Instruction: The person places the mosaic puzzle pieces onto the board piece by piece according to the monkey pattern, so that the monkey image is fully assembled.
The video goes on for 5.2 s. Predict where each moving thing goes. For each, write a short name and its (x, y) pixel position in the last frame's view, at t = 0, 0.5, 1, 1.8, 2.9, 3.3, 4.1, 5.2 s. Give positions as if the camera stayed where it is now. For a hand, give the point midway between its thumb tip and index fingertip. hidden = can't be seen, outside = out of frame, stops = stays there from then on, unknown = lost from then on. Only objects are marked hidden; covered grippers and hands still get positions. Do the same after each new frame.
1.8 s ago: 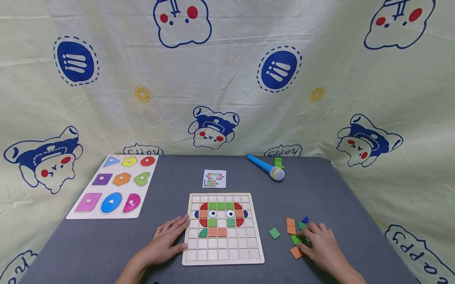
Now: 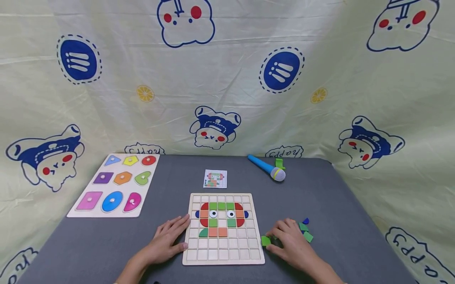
light green square tile: (266, 241) (220, 246) (204, 243) stops
green square tile: (275, 234) (275, 234) (275, 234) (275, 234) (275, 234) (275, 234) (275, 236) (221, 241)
right hand: (273, 241) (229, 244) (214, 242) (214, 241) (273, 233) (282, 232) (285, 234) (232, 239)

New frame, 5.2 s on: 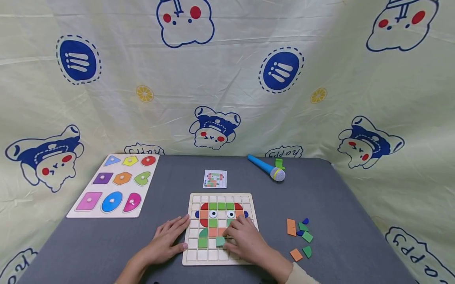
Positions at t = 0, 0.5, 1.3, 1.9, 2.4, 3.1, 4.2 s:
orange square tile: (291, 231) (291, 231) (291, 231) (291, 231) (291, 231) (288, 235) (273, 237)
right hand: (232, 239) (225, 240) (229, 239) (266, 233) (294, 235) (297, 238) (282, 238)

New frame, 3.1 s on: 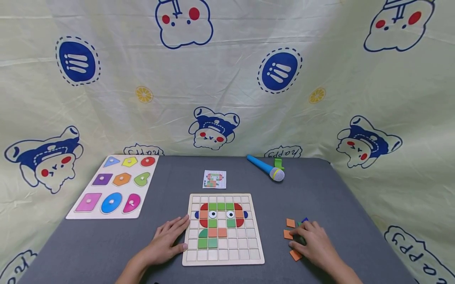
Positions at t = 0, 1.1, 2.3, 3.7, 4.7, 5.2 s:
orange square tile: (288, 234) (272, 237) (223, 243) stops
right hand: (296, 237) (281, 238) (235, 240) (273, 231) (313, 251) (308, 250)

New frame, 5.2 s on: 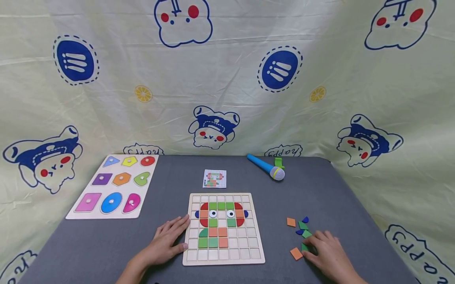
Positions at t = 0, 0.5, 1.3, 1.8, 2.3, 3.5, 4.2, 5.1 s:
green quarter-circle tile: (304, 248) (274, 239) (234, 241) stops
orange square tile: (291, 222) (291, 222) (291, 222) (291, 222) (291, 222) (291, 222) (291, 222) (251, 233)
right hand: (308, 249) (278, 239) (239, 240) (238, 241) (239, 241) (296, 221) (300, 222) (261, 233)

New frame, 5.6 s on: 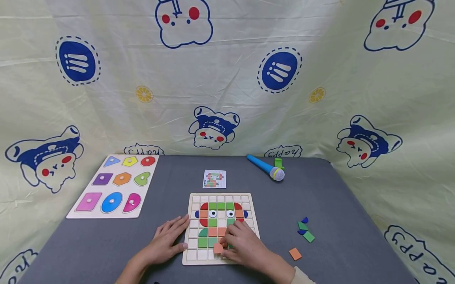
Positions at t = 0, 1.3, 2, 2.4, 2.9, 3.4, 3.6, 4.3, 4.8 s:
orange square tile: (218, 248) (202, 253) stops
green square tile: (309, 237) (309, 237) (309, 237) (309, 237) (309, 236) (309, 236) (308, 236) (260, 237) (225, 249)
right hand: (229, 247) (213, 250) (243, 241) (289, 235) (315, 237) (318, 240) (317, 239) (269, 238) (236, 246)

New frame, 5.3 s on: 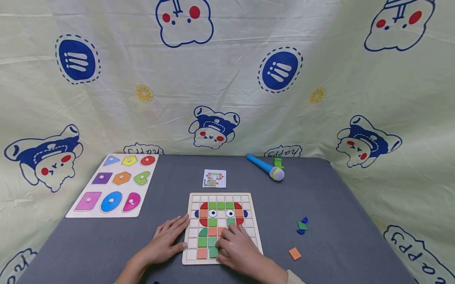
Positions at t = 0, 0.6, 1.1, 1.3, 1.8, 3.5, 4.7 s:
orange square tile: (295, 253) (295, 253) (295, 253) (295, 253) hidden (281, 255) (224, 252)
right hand: (226, 248) (224, 249) (226, 250) (233, 248) (270, 246) (287, 255) (234, 251)

